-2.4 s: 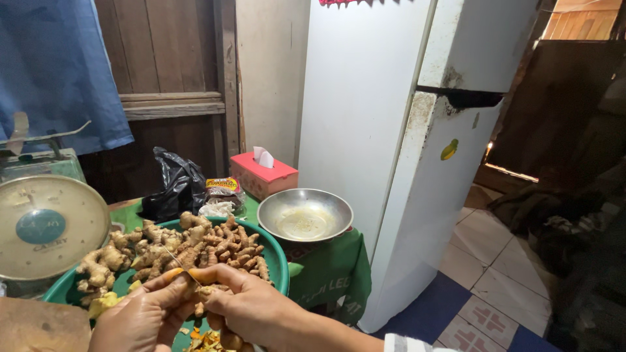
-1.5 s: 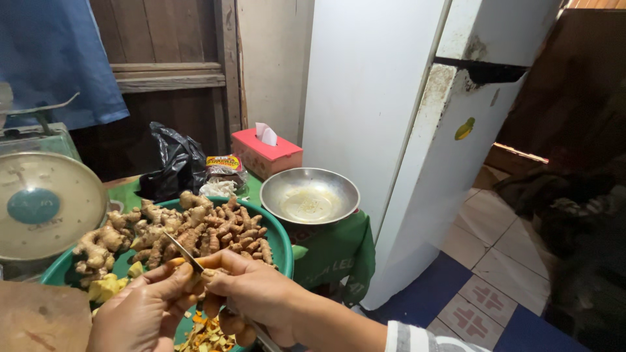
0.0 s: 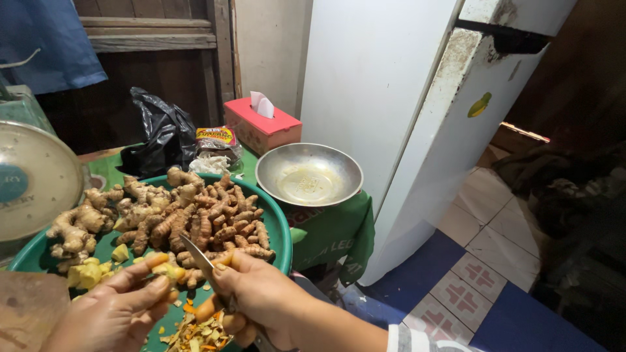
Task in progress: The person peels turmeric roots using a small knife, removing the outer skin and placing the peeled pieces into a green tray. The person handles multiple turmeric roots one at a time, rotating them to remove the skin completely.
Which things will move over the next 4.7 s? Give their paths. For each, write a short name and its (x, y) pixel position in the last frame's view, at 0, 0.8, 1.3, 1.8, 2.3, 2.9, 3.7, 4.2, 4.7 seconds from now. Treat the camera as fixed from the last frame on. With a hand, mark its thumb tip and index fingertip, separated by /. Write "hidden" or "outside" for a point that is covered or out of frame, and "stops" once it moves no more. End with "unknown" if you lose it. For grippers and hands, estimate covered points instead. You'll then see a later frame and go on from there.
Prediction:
small steel knife: (223, 288) (199, 292) (202, 292) (195, 283) (191, 284) (201, 286) (218, 309) (226, 309) (164, 318)
small pale yellow ginger piece: (170, 273) (174, 285) (174, 286) (174, 279) (170, 274) (183, 286) (161, 286) (150, 292) (138, 308)
left hand: (157, 279)/(163, 261) (162, 287)/(167, 286) (167, 287)/(172, 284) (167, 280)/(174, 274) (157, 275)/(170, 272) (170, 281)/(179, 280) (148, 297)/(149, 282) (139, 307)/(134, 288) (139, 321)/(131, 298)
right hand: (218, 274)/(212, 277) (198, 305)/(179, 276) (203, 294)/(189, 282) (198, 287)/(180, 275) (200, 293)/(179, 275) (193, 285)/(190, 281) (202, 288)/(201, 304) (215, 277)/(204, 293) (172, 328)/(151, 291)

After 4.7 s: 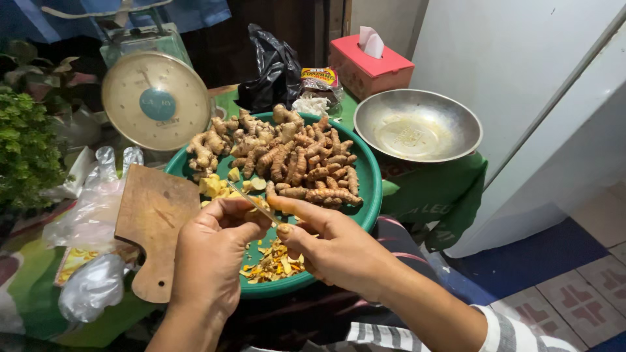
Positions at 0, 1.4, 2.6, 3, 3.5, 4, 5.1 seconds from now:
small steel knife: (280, 225) (304, 237) (304, 240) (280, 230) (299, 234) (285, 228) (279, 228)
small pale yellow ginger piece: (259, 213) (251, 203) (253, 211) (261, 213) (255, 211) (259, 212) (254, 210)
left hand: (260, 223)/(254, 204) (239, 209)/(241, 194) (245, 217)/(246, 200) (249, 219)/(252, 208) (252, 216)/(248, 199) (254, 217)/(250, 204) (251, 220)/(251, 206)
right hand: (286, 234)/(270, 201) (297, 213)/(288, 219) (293, 222)/(276, 205) (280, 237)/(263, 206) (294, 222)/(275, 200) (283, 227)/(266, 209) (285, 238)/(264, 206)

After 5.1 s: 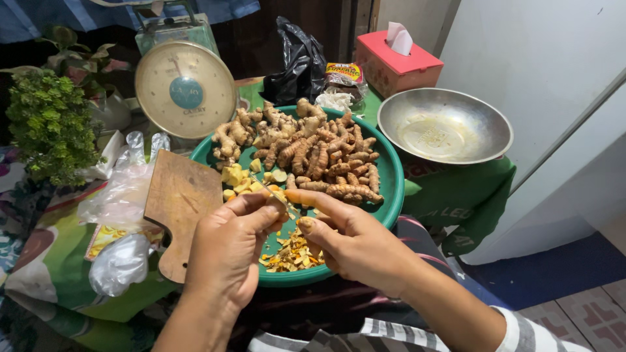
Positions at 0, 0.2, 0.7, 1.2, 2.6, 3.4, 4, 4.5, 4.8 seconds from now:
small steel knife: (301, 217) (301, 217) (326, 234) (325, 228) (298, 210) (340, 224) (325, 194) (332, 197) (349, 212)
small pale yellow ginger piece: (276, 198) (277, 202) (282, 206) (276, 209) (287, 209) (294, 199) (310, 192) (313, 196) (304, 187)
left hand: (273, 208)/(273, 195) (277, 208)/(279, 196) (276, 210)/(277, 195) (266, 213)/(268, 203) (283, 208)/(279, 198) (279, 202)/(281, 190) (296, 189)/(297, 184) (301, 190)/(304, 184) (292, 184)/(295, 176)
right hand: (306, 227)/(287, 195) (302, 224)/(288, 197) (316, 201)/(300, 201) (317, 209)/(310, 213) (296, 213)/(291, 201) (329, 176)/(329, 206) (325, 200)/(316, 186) (332, 194)/(325, 189) (350, 195)/(342, 201)

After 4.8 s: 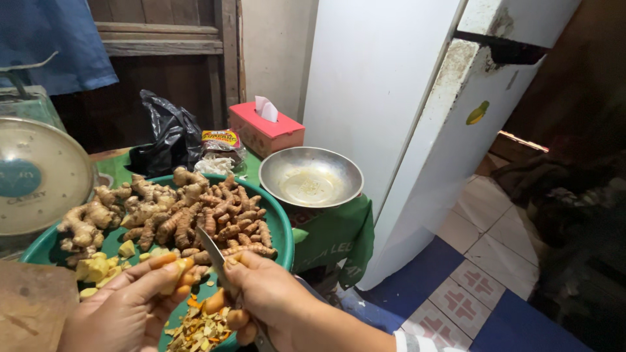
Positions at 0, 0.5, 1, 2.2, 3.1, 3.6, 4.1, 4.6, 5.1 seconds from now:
small steel knife: (230, 286) (240, 261) (237, 262) (239, 264) (253, 290) (259, 286) (257, 287) stops
small pale yellow ginger piece: (180, 269) (181, 269) (196, 274) (196, 290) (79, 328) (87, 273) hidden hidden hidden
wooden cutting board: (33, 307) (33, 307) (33, 307) (33, 307) (33, 307) (33, 307) (33, 307) (33, 307) (17, 339)
left hand: (164, 269)/(169, 259) (173, 261)/(174, 254) (183, 269)/(189, 268) (185, 277)/(186, 282) (59, 342)/(62, 320) (70, 277)/(70, 266) (111, 308)/(113, 295) (90, 279)/(84, 261) (22, 298)/(14, 280)
right hand: (229, 267)/(221, 276) (219, 267)/(217, 283) (201, 281)/(199, 260) (199, 287)/(195, 291) (233, 289)/(224, 279) (234, 287)/(226, 285) (233, 287)/(224, 284) stops

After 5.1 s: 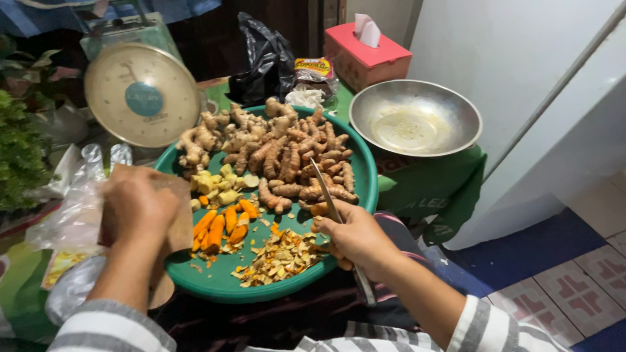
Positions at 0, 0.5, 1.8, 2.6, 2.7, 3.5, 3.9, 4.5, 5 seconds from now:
small steel knife: (340, 227) (262, 189) (197, 214) (197, 214) (197, 214) (197, 214) (197, 214) (197, 214) (228, 217)
wooden cutting board: (152, 220) (116, 217) (130, 224) (137, 222) (139, 220) (136, 222) (138, 220) (130, 224) (137, 229)
left hand: (163, 191)/(158, 177) (95, 200)/(79, 187) (131, 207)/(98, 199) (132, 215)/(93, 200) (131, 215)/(94, 200) (128, 221)/(86, 207) (128, 227)/(89, 211) (120, 234)/(84, 217) (200, 206)/(192, 190)
right hand: (315, 220)/(308, 213) (297, 190)/(295, 152) (216, 191)/(196, 185) (197, 226)/(194, 215) (202, 204)/(198, 193) (243, 206)/(234, 206) (236, 223)/(215, 223) (209, 184)/(201, 160) (299, 219)/(296, 176)

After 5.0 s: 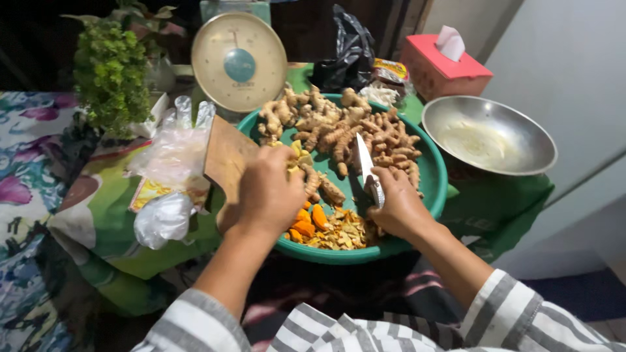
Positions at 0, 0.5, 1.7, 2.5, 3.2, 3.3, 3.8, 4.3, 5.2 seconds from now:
small steel knife: (372, 178) (401, 177) (379, 193) (486, 226) (481, 238) (478, 229) (454, 226) (468, 226) (462, 235)
short turmeric root: hidden hidden (266, 146) (318, 191) (322, 192) (326, 194) (340, 194) (342, 197) (355, 213)
curved unpeeled turmeric root: (330, 190) (315, 192) (361, 186) stops
left hand: (295, 171)/(291, 155) (314, 198)/(306, 173) (271, 154)/(265, 150) (319, 195)/(313, 186) (309, 186)/(311, 185) (319, 196)/(321, 190) (331, 198)/(333, 189) (336, 199)/(338, 191) (350, 207)/(353, 203)
right hand: (368, 206)/(374, 165) (368, 175)/(374, 153) (331, 183)/(336, 181) (401, 180)/(387, 189) (390, 195)/(372, 179) (386, 205)/(367, 183) (374, 230)/(355, 194) (378, 217)/(358, 202) (374, 208)/(367, 211)

